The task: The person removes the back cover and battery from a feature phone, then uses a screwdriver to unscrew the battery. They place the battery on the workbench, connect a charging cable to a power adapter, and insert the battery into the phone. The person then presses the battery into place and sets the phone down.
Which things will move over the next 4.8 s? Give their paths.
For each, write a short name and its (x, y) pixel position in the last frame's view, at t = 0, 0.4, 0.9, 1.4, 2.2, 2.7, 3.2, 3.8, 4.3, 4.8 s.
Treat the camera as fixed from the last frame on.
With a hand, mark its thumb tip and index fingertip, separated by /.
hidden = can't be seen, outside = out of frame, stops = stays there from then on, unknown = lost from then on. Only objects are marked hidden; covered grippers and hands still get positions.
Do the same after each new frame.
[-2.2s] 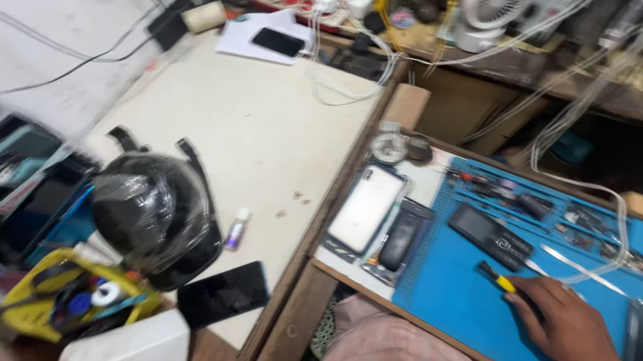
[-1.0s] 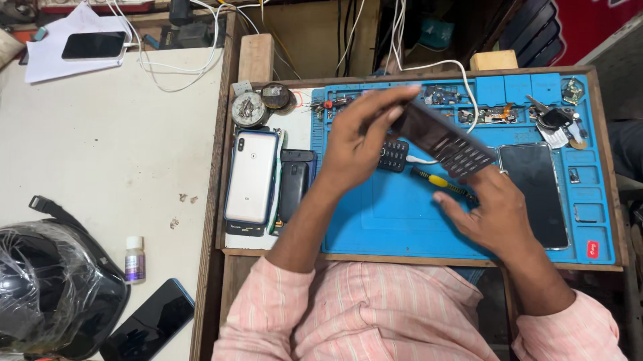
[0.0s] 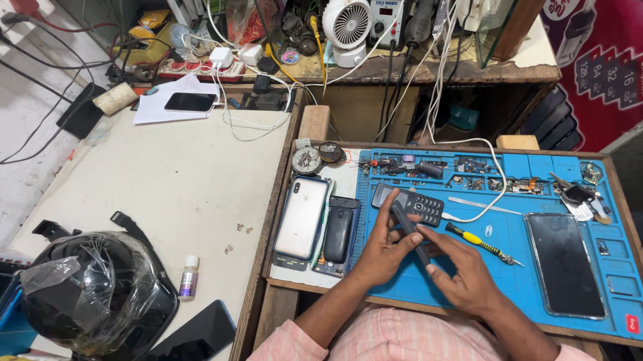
dark grey feature phone body: (412, 236) (409, 239) (411, 239) (410, 239) (406, 231) (408, 230) (413, 233) (394, 228) stops
dark grey phone back cover: hidden hidden hidden hidden hidden hidden hidden (444, 216) (437, 214) (423, 243)
left hand: (418, 238)/(394, 190) (418, 242)/(398, 197) (419, 243)/(397, 198) (420, 246)/(401, 202) (418, 252)/(395, 197) (423, 256)/(393, 199) (428, 261)/(399, 203) (399, 244)/(397, 204) (356, 211)/(401, 204) (353, 213)/(399, 197)
right hand: (428, 268)/(421, 227) (426, 269)/(418, 238) (429, 271)/(417, 236) (429, 269)/(414, 234) (422, 271)/(424, 247) (430, 268)/(427, 243) (435, 272)/(426, 233) (472, 245)/(460, 225) (470, 242)/(459, 227) (446, 255)/(436, 239)

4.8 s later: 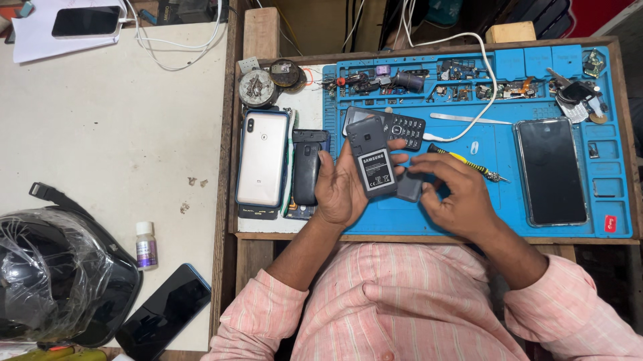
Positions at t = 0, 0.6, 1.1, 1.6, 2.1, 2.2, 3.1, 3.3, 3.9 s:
dark grey feature phone body: (372, 158) (400, 169) (405, 183) (398, 174) (406, 183) (409, 178) (411, 163) stops
dark grey phone back cover: (405, 186) (359, 178) stops
Samsung phone battery: (377, 170) (404, 181) (416, 178) (483, 145) (491, 140) (488, 140) (484, 138) (485, 136) (481, 143)
left hand: (316, 151)/(372, 121) (402, 193)/(391, 131) (412, 190)/(400, 140) (361, 153)/(405, 132) (420, 205)/(413, 134) (426, 202)/(411, 134) (403, 189)/(395, 128) (403, 188)/(398, 129) (403, 190)/(400, 131)
right hand: (428, 183)/(417, 167) (410, 207)/(409, 198) (433, 183)/(442, 175) (481, 151)/(483, 132) (484, 150)/(488, 132) (482, 151)/(486, 133) (479, 150)/(485, 137) stops

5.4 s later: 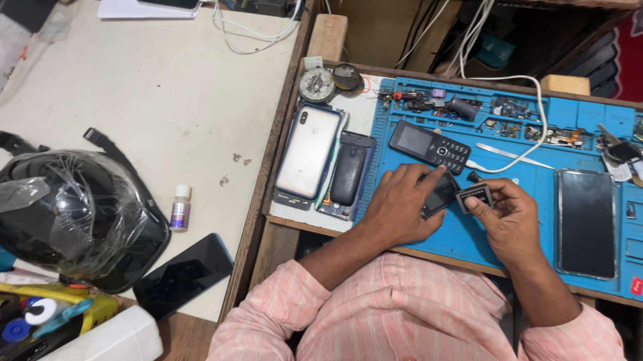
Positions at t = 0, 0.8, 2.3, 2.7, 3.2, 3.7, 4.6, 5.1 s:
dark grey feature phone body: (438, 196) (436, 195) (434, 190) (438, 194) (428, 188) (502, 163) (444, 210) hidden
Samsung phone battery: (474, 198) (468, 197) (496, 208) (475, 216) (465, 211) (520, 197) (457, 209) (451, 205)
left hand: (442, 216)/(442, 167) (442, 217)/(441, 168) (443, 191)/(428, 145) (453, 202)/(431, 161) (436, 184)/(423, 156) (419, 175)/(385, 130) (450, 213)/(441, 172) (444, 211)/(444, 183)
right hand: (468, 201)/(474, 189) (467, 200)/(469, 180) (466, 221)/(465, 189) (436, 223)/(459, 184) (429, 220)/(452, 188) (491, 200)/(490, 176) (440, 215)/(451, 200) (435, 208)/(448, 185)

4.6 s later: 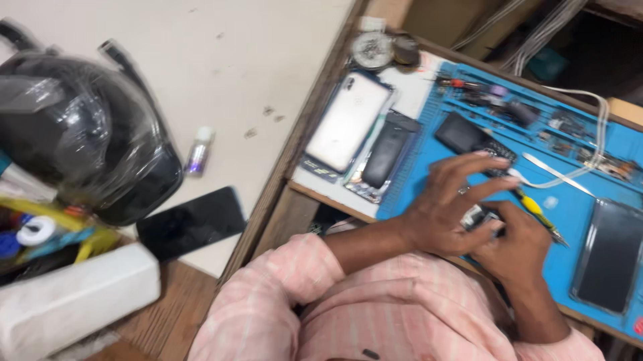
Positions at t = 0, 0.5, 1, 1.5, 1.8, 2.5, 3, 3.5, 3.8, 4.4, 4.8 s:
dark grey feature phone body: (475, 216) hidden hidden hidden hidden hidden hidden hidden (567, 215) (601, 226) (602, 224)
Samsung phone battery: (489, 218) (482, 211) (481, 206) (478, 210) hidden hidden hidden hidden (539, 198) (526, 202) (523, 198)
left hand: (495, 224)/(509, 182) (485, 219)/(500, 192) (483, 222)/(501, 199) (487, 224)/(498, 209) (476, 211)/(487, 199) (465, 191)/(477, 168) (462, 172)/(472, 138) (482, 211)/(497, 179) (521, 214)/(538, 190) (522, 212)/(530, 194) (522, 202)/(526, 189)
right hand: (470, 219)/(486, 207) (463, 209)/(485, 191) (462, 214)/(489, 190) (457, 214)/(471, 184) (412, 220)/(416, 189) (269, 271)/(246, 253) (305, 239)/(284, 218) (465, 189)/(486, 160) (518, 208)/(544, 184) (515, 210)/(517, 201) (512, 210)/(524, 198)

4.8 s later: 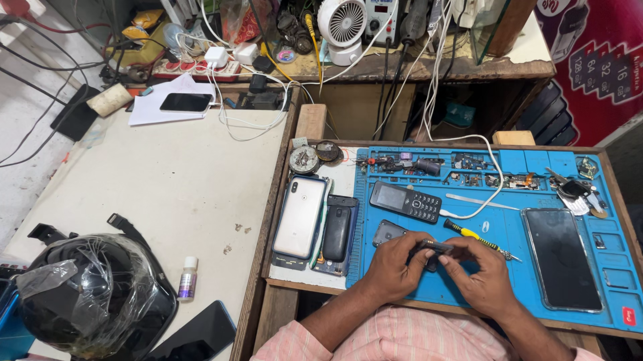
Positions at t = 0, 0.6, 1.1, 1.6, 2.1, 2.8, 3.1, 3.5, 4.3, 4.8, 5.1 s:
dark grey feature phone body: (431, 255) (435, 250) (407, 226) stops
Samsung phone battery: (438, 247) (438, 245) (423, 254) (413, 251) (444, 283) (438, 266) (442, 274) stops
yellow and black screwdriver: (478, 239) (478, 239) (478, 239) (478, 239) (477, 242) (505, 234) (502, 236) (499, 236) (520, 247) (503, 251) (522, 245)
left hand: (432, 252)/(430, 240) (430, 247)/(436, 223) (440, 264)/(435, 232) (441, 258)/(420, 242) (445, 291)/(445, 272) (436, 273)/(441, 250) (441, 280)/(445, 261) stops
right hand: (442, 259)/(445, 245) (438, 262)/(441, 248) (430, 271)/(437, 265) (504, 231)/(500, 224) (485, 248)/(493, 234) (494, 242)/(499, 227) (487, 240)/(493, 225) (486, 241)/(492, 226) (496, 244)/(505, 235) (484, 249)/(490, 240) (496, 241)/(505, 235)

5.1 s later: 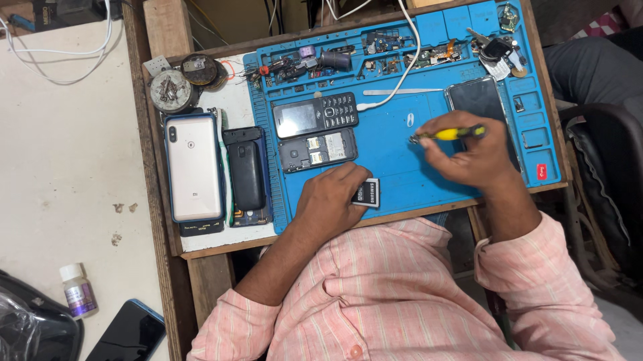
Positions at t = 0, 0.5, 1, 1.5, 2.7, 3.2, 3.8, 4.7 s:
yellow and black screwdriver: (445, 134) (429, 145) (431, 145) (431, 142) (433, 122) stops
right hand: (421, 144)/(430, 135) (411, 155)/(416, 146) (411, 157)/(416, 147) (413, 150)/(418, 141) (414, 136)/(422, 125) stops

